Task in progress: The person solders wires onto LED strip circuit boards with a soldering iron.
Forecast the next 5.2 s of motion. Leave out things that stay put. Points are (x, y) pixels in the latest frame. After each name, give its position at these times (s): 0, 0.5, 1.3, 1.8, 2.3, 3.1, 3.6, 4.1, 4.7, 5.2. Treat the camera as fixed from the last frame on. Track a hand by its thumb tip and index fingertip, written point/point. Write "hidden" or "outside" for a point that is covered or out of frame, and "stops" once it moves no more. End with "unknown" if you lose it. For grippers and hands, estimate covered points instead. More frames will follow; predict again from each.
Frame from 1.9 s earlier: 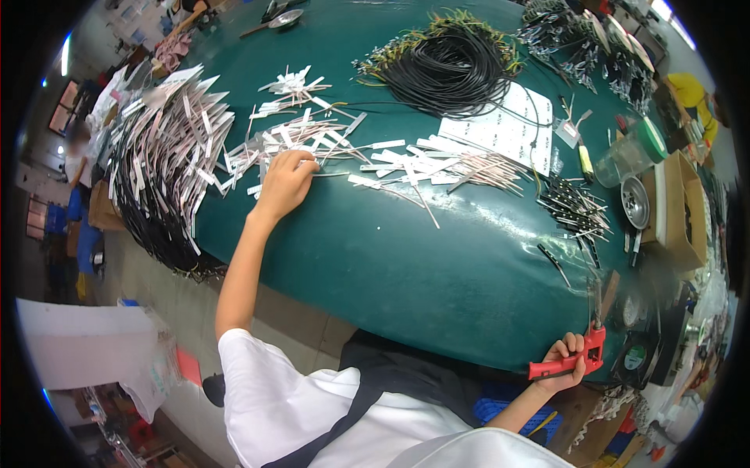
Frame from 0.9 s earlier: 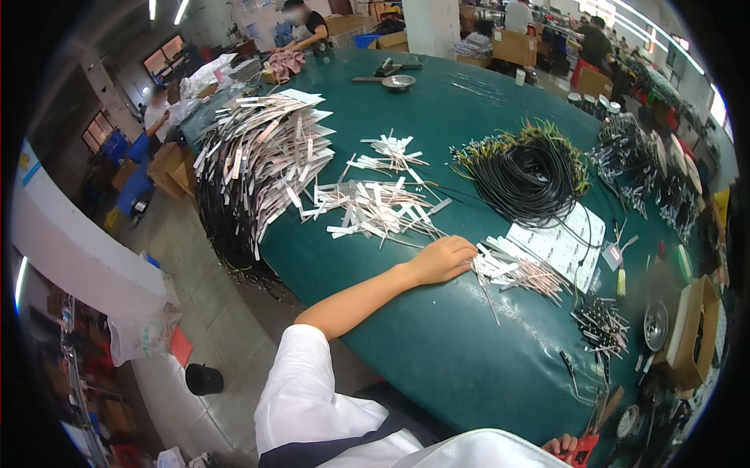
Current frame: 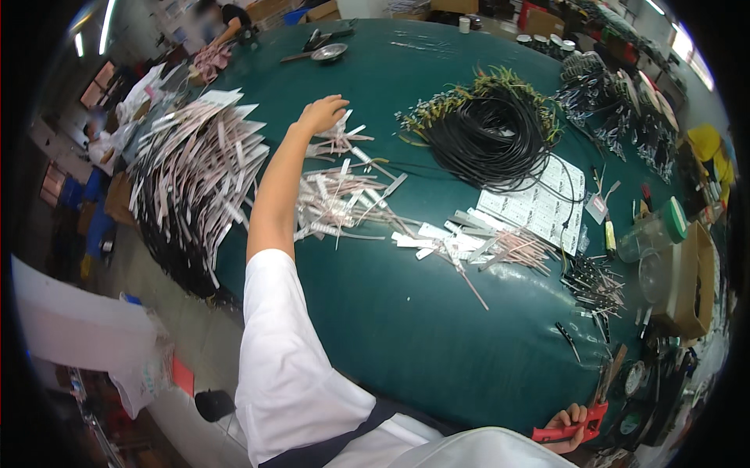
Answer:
red soldering gun: (594, 419) (592, 420) (588, 420) (587, 424) (588, 421) (590, 424) (589, 423) (598, 416) (655, 392) (578, 434)
white circuit board panel: (537, 201) (537, 201) (537, 201) (542, 194) (572, 169) (579, 94) (470, 363) (478, 363) (501, 377) (519, 385)
small bunch of white wired LED strips: (337, 136) (324, 167) hidden hidden hidden hidden hidden hidden hidden hidden
left hand: (342, 112)/(347, 102) (323, 155)/(323, 140) (524, 144)/(535, 134) (562, 245)/(565, 231) (590, 182)/(580, 179) outside (466, 257)/(459, 284) (453, 407)/(488, 391) (489, 421)/(521, 404) (473, 296)/(485, 292)
right hand: (580, 427)/(587, 415) (580, 430)/(589, 409) (576, 429)/(590, 403) (574, 433)/(590, 404) (574, 430)/(585, 409) (575, 432)/(587, 413) (577, 433)/(592, 407) (588, 428)/(601, 386) (639, 411)/(657, 362) (560, 455)/(577, 407)

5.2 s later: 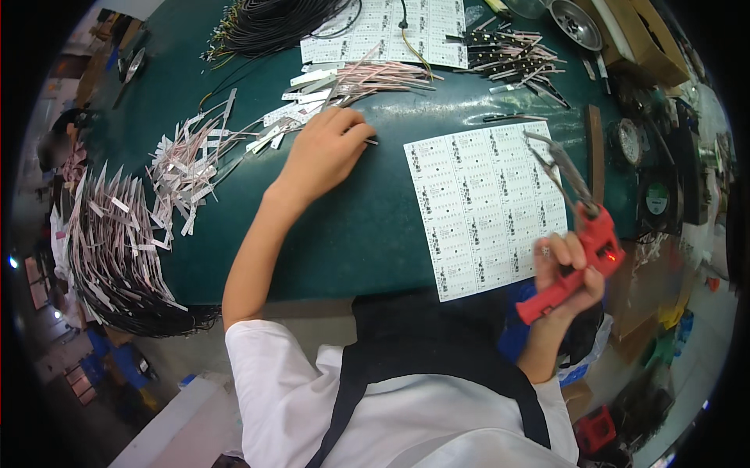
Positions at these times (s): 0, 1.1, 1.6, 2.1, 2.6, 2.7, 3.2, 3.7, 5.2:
red soldering gun: (598, 238) (503, 238) (493, 239) (491, 241) (488, 235) (487, 234) (493, 238) (495, 236) (556, 219)
LED strip with pink-white wire: (307, 126) (339, 156) (337, 157) (337, 156) (337, 155) (337, 155) (337, 156) (336, 155) (346, 141)
left hand: (363, 144)/(371, 132) (397, 168)/(392, 163) (398, 169)/(392, 164) (399, 169)/(392, 163) (399, 167)/(393, 164) (399, 167)/(393, 163) (399, 166)/(393, 163) (400, 166)/(394, 162) (310, 26)/(310, 18)
right hand: (590, 274)/(577, 202) (480, 268)/(475, 242) (467, 271)/(469, 238) (463, 271)/(471, 230) (462, 268)/(467, 228) (461, 269)/(468, 228) (465, 272)/(473, 228) (466, 266)/(469, 233) (545, 239)/(536, 208)

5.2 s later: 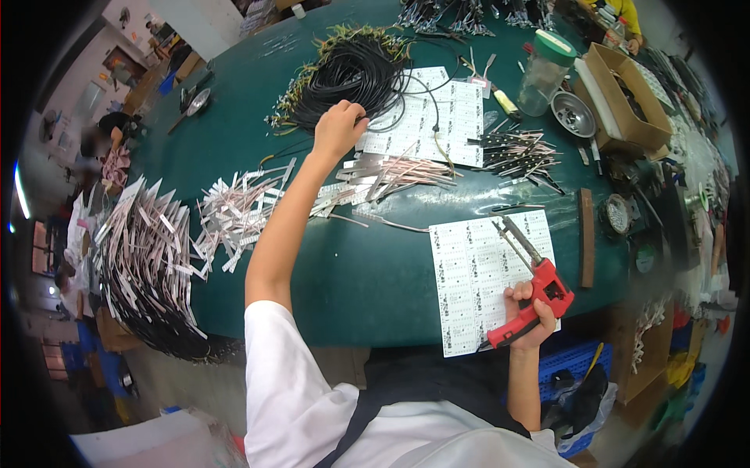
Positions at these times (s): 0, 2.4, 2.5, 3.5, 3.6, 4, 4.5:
red soldering gun: (548, 287) (552, 287) (551, 286) (511, 321) (509, 323) (494, 338) (489, 339)
black cable with colored leads: (361, 118) (281, 284) (284, 287) (304, 270) stops
left hand: (362, 118)/(362, 111) (357, 276)/(359, 255) (374, 274)/(371, 251) (421, 259)/(418, 253) (422, 260)/(419, 254) (420, 266)/(418, 262) (418, 264)/(418, 261)
right hand: (539, 304)/(532, 280) (543, 305)/(534, 263) (542, 305)/(535, 263) (489, 342)/(495, 304) (488, 344)/(496, 304) (473, 355)/(484, 318) (469, 354)/(478, 319)

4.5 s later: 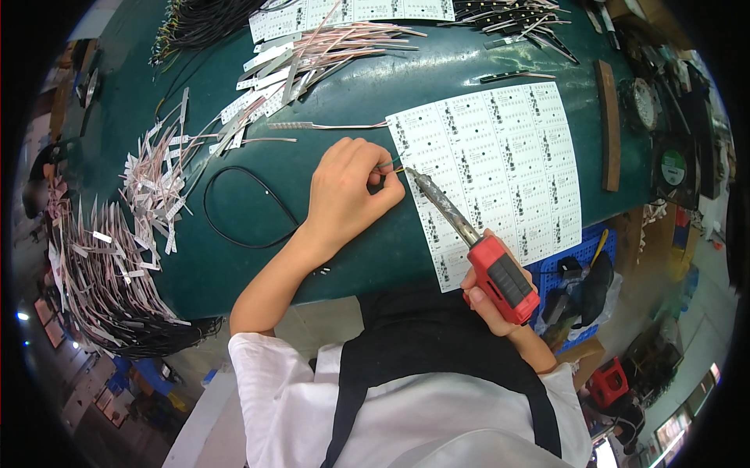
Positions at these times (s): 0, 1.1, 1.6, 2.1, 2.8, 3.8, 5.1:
red soldering gun: (497, 266) (496, 278) (505, 282) (498, 279) (496, 280) (506, 283) (535, 276)
left hand: (382, 171)/(381, 169) (386, 180)/(385, 181) (388, 182)/(387, 181) (388, 183)/(389, 181) (387, 183)/(388, 178) (396, 186)/(402, 178) (396, 184)/(393, 186)
right hand: (473, 287)/(479, 237) (473, 295)/(480, 247) (478, 298)/(486, 249) (475, 295)/(481, 249) (474, 295)/(481, 250) (481, 299)/(492, 249) (505, 290)/(510, 250)

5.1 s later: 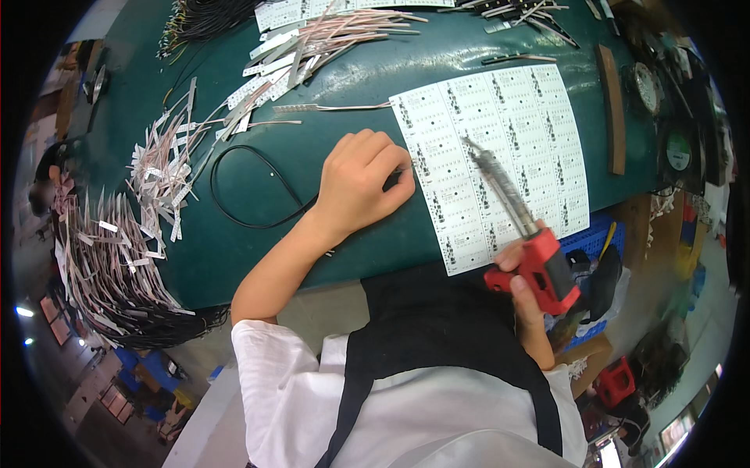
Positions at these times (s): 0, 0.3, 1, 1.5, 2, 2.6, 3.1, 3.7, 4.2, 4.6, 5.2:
red soldering gun: (544, 261) (564, 237) (556, 226) (554, 225) (556, 224) (560, 225) (565, 225) (564, 233) (560, 244) (532, 223) (521, 245)
black cable with colored leads: (233, 219) (239, 221) (249, 229) stops
black cable with colored leads: hidden hidden (208, 42) (205, 0) (241, 16) hidden (245, 242) (239, 242) (199, 253) (196, 241) (204, 247)
left hand: (403, 168)/(400, 168) (401, 159)/(401, 159) (215, 46)/(206, 37) outside/(210, 1) (241, 12)/(238, 12) unknown
right hand: (513, 275)/(518, 235) (539, 261)/(531, 231) (533, 247)/(530, 212) (529, 246)/(530, 201) (530, 243)/(530, 207) (534, 246)/(532, 206) (541, 247)/(535, 199) (539, 256)/(543, 191) (532, 269)/(541, 197) (505, 253)/(497, 209) (492, 275)/(492, 214)

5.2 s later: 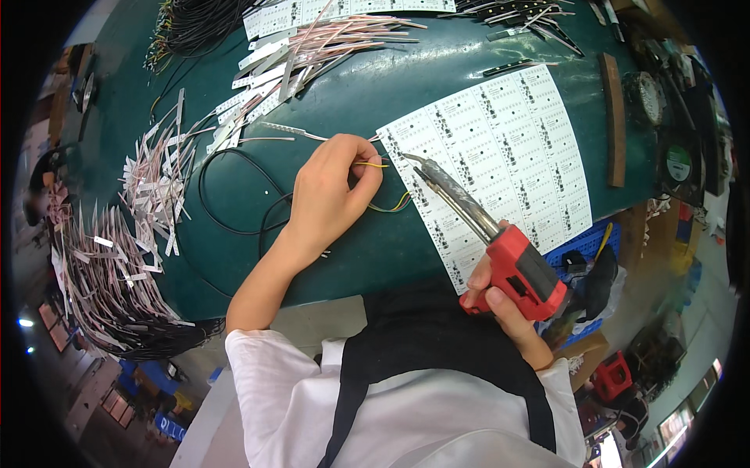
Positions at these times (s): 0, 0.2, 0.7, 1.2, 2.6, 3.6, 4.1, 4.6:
red soldering gun: (518, 261) (506, 251) (500, 243) (504, 244) (495, 241) (511, 234) (501, 230) (496, 228)
left hand: (374, 166)/(370, 159) (375, 168)/(372, 163) (375, 163)/(370, 158) (373, 160)/(369, 157) (377, 152)/(366, 148) (372, 149)/(368, 138) (374, 143)/(370, 140) (375, 143)/(370, 142)
right hand: (489, 291)/(489, 229) (477, 282)/(470, 253) (470, 275)/(465, 253) (471, 273)/(475, 225) (463, 273)/(470, 221) (481, 267)/(481, 224) (469, 262)/(467, 234) (465, 259)/(462, 242)

